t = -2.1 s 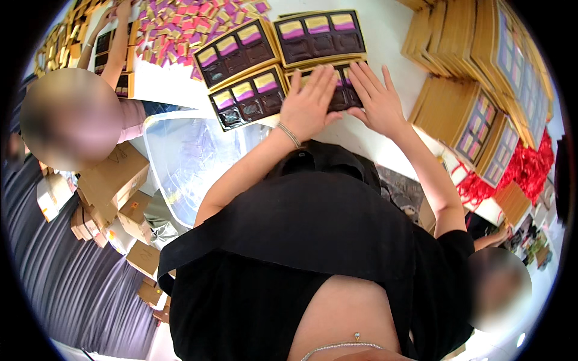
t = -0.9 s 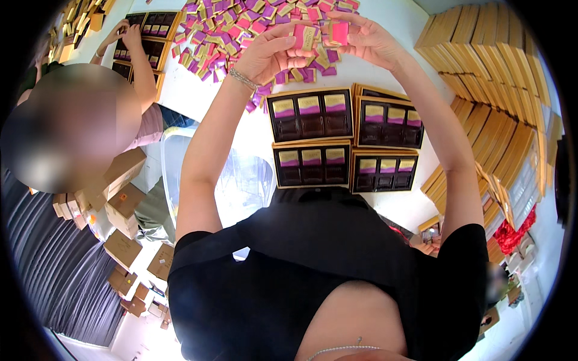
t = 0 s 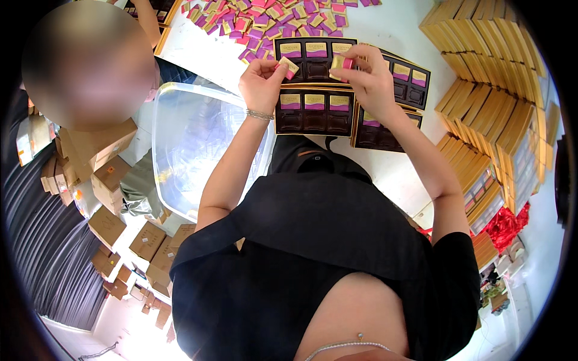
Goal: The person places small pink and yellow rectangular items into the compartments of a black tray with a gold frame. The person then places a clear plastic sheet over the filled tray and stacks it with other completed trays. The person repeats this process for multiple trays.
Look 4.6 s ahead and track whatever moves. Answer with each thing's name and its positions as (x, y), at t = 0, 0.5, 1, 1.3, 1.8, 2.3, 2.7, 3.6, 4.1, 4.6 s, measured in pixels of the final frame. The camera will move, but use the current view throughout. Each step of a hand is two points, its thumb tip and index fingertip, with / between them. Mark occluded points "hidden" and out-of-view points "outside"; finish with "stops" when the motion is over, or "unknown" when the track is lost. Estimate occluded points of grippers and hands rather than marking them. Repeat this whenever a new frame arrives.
pink and gold chocolate: (341, 65) (319, 70) stops
pink and gold chocolate: hidden hidden hidden hidden (273, 2) (340, 71) stops
pink and gold chocolate: hidden hidden hidden hidden outside (368, 75) (372, 79) (379, 90) stops
pink and gold chocolate: hidden hidden hidden hidden hidden hidden hidden hidden outside (424, 93)
left hand: (286, 66)/(280, 65) (295, 70)/(276, 72) (299, 76)/(274, 68) (266, 15)/(251, 8) (267, 3)/outside (336, 70)/(330, 62) (345, 103)/(351, 69) (285, 19)/(286, 1) (293, 6)/outside (371, 77)/(374, 59)
right hand: (347, 69)/(335, 68) (327, 81)/(317, 66) (320, 116)/(313, 69) (307, 22)/(299, 8) outside (365, 70)/(359, 58) (372, 105)/(374, 82) (320, 4)/outside outside (416, 95)/(416, 85)

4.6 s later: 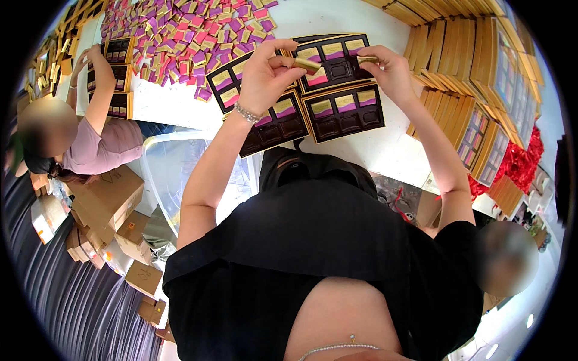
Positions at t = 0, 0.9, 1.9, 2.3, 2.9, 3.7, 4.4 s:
pink and gold chocolate: (367, 59) (342, 71) stops
pink and gold chocolate: (307, 65) (309, 54) (361, 68) stops
pink and gold chocolate: hidden hidden hidden hidden (232, 118) (241, 132) (247, 144)
pink and gold chocolate: hidden hidden hidden (246, 4) (261, 98) (269, 135) (269, 136)
left hand: (299, 70)/(295, 51) (317, 60)/(314, 50) (195, 30)/(190, 27) (205, 20)/(201, 15) (226, 112)/(232, 102) (261, 156)/(258, 135) (218, 122)/(210, 108)
right hand: (363, 65)/(359, 55) (343, 66)/(338, 55) outside (248, 2)/outside (263, 94)/(258, 89) (281, 147)/(274, 127) (255, 92)/(240, 83)

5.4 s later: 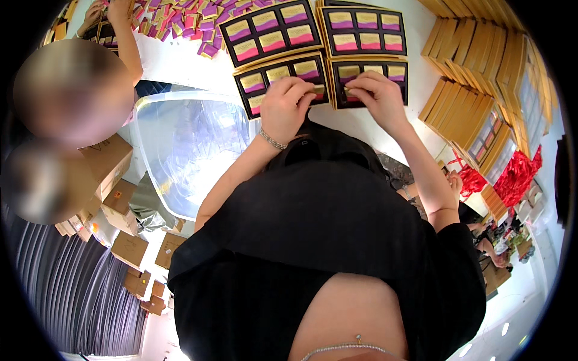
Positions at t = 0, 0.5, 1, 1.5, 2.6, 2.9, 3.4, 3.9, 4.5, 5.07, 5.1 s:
stack of clear plastic lids: hidden hidden hidden hidden hidden hidden hidden hidden (222, 115) (234, 103) (235, 102)
pink and gold chocolate: hidden hidden hidden outside (399, 89) (388, 89) (380, 79) hidden hidden hidden hidden
left hand: (310, 95)/(309, 86) (306, 105)/(315, 85) (224, 5)/outside outside (374, 76)/(376, 62) (375, 93)/(379, 92) (368, 103)/(381, 97) (362, 98)/(375, 76) (229, 128)/(204, 129) (240, 117)/(218, 109) (237, 118)/(217, 109)
right hand: (352, 90)/(350, 83) (352, 116)/(348, 91) outside outside (409, 97)/(410, 84) (398, 98)/(400, 89) (387, 80)/(397, 68) (391, 77)/(396, 62) (330, 129)/(327, 109) (259, 142)/(250, 126) (253, 142)/(245, 126)

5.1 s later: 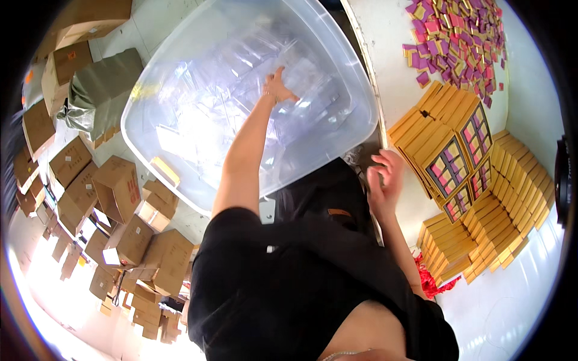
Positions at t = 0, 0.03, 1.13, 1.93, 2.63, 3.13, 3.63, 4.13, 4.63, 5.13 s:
black tray with gold frame: (476, 134) (476, 134) (476, 134) (476, 134) (476, 134) (476, 134) (481, 121) stops
stack of clear plastic lids: (298, 81) (300, 81) (245, 93) (527, 108) (504, 113) (488, 117) stops
clear plastic lid: hidden hidden hidden hidden (542, 165) (499, 155) (487, 127) (483, 124) stops
clear plastic lid: hidden hidden hidden hidden hidden hidden hidden hidden (488, 80) (441, 167)
left hand: (296, 101)/(275, 71) (294, 99)/(275, 70) (233, 133)/(201, 92) (527, 107)/(522, 88) (549, 155)/(541, 151) (465, 99)/(464, 69) (451, 97)/(455, 53) (439, 112)/(469, 66) (434, 128)/(450, 66) (409, 167)/(451, 112)
right hand: (368, 168)/(378, 149) (357, 160)/(366, 141) (246, 125)/(262, 77) (533, 109)/(527, 103) (533, 157)/(550, 153) (466, 163)/(506, 143) (458, 138)/(493, 111) (453, 135)/(482, 104) (488, 98)/(502, 72) (430, 189)/(469, 156)

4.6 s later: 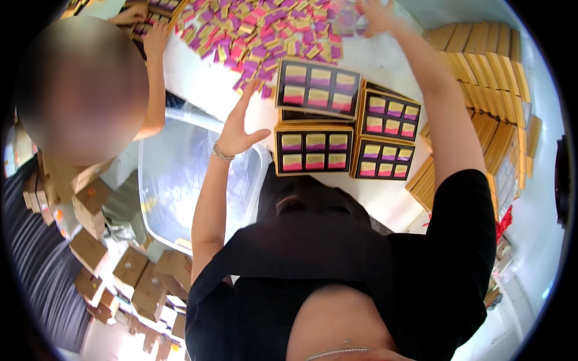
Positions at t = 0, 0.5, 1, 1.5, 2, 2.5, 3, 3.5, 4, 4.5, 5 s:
black tray with gold frame: (319, 88) (319, 88) (319, 88) (319, 88) (311, 84) (302, 81) hidden hidden hidden hidden hidden
black tray with gold frame: (314, 151) (314, 151) (310, 152) (312, 152) (318, 96) (298, 104) (300, 99) stops
clear plastic lid: (357, 16) (313, 156) (311, 151) (312, 152) (317, 96) (298, 104) (300, 99) stops
clear plastic lid: hidden hidden hidden hidden hidden (362, 32) (398, 120) (411, 114) (430, 109) (450, 102) (395, 111)
left hand: (273, 137)/(251, 81) (292, 172)/(268, 117) (289, 171)/(265, 117) (283, 176)/(286, 134) (286, 123)/(295, 67) (272, 131)/(268, 85) (370, 146)/(364, 111) (403, 121)/(386, 83) (412, 101)/(407, 88) (402, 128)/(399, 114) (400, 119)/(393, 105)
right hand: (367, 34)/outside (321, 179)/(312, 133) (308, 178)/(305, 135) (307, 175)/(301, 134) (324, 112)/(313, 53) (372, 36)/outside (409, 147)/(424, 104) (417, 146)/(433, 109) (436, 152)/(445, 150) (470, 135)/(470, 126) (409, 145)/(420, 104)

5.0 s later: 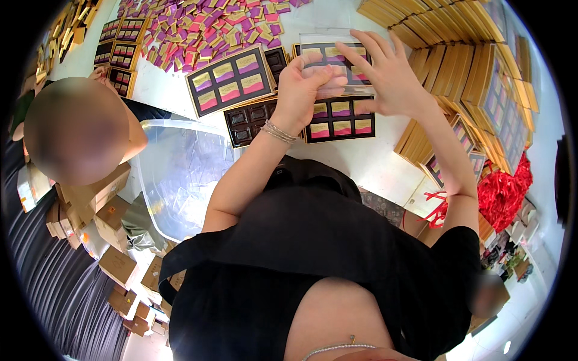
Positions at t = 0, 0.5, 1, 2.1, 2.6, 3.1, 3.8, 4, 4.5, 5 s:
black tray with gold frame: (336, 65) (334, 66) (345, 66) (226, 76) (226, 76) (226, 76) (226, 76) hidden hidden hidden
black tray with gold frame: (340, 118) (340, 118) (340, 118) (340, 118) (340, 118) (335, 119) (228, 105) (207, 98) (243, 97) (243, 97)
gold chocolate box: hidden hidden hidden (379, 128) (379, 128) (379, 128) (379, 128) (379, 128) (378, 120) (458, 169)
clear plastic lid: (339, 65) (335, 66) (346, 66) (226, 76) (226, 76) (226, 76) (226, 76) hidden hidden hidden
clear plastic lid: hidden hidden hidden (338, 12) (337, 159) (333, 124) (217, 122) (205, 104) (243, 97) (243, 97)
left hand: (328, 67)/(323, 57) (310, 76)/(291, 58) (320, 71)/(296, 49) (236, 132)/(208, 113) (322, 143)/(326, 126) (314, 143)/(295, 93) (219, 136)/(166, 90) (195, 88)/(187, 71) (272, 138)/(243, 97) (446, 161)/(448, 136)
right hand: (358, 94)/(340, 43) (342, 92)/(322, 56) (381, 44)/(379, 38) (332, 3)/outside (349, 175)/(333, 122) (344, 136)/(317, 99) (268, 99)/(211, 70) (229, 111)/(198, 69) (346, 132)/(375, 120) (454, 196)/(467, 192)

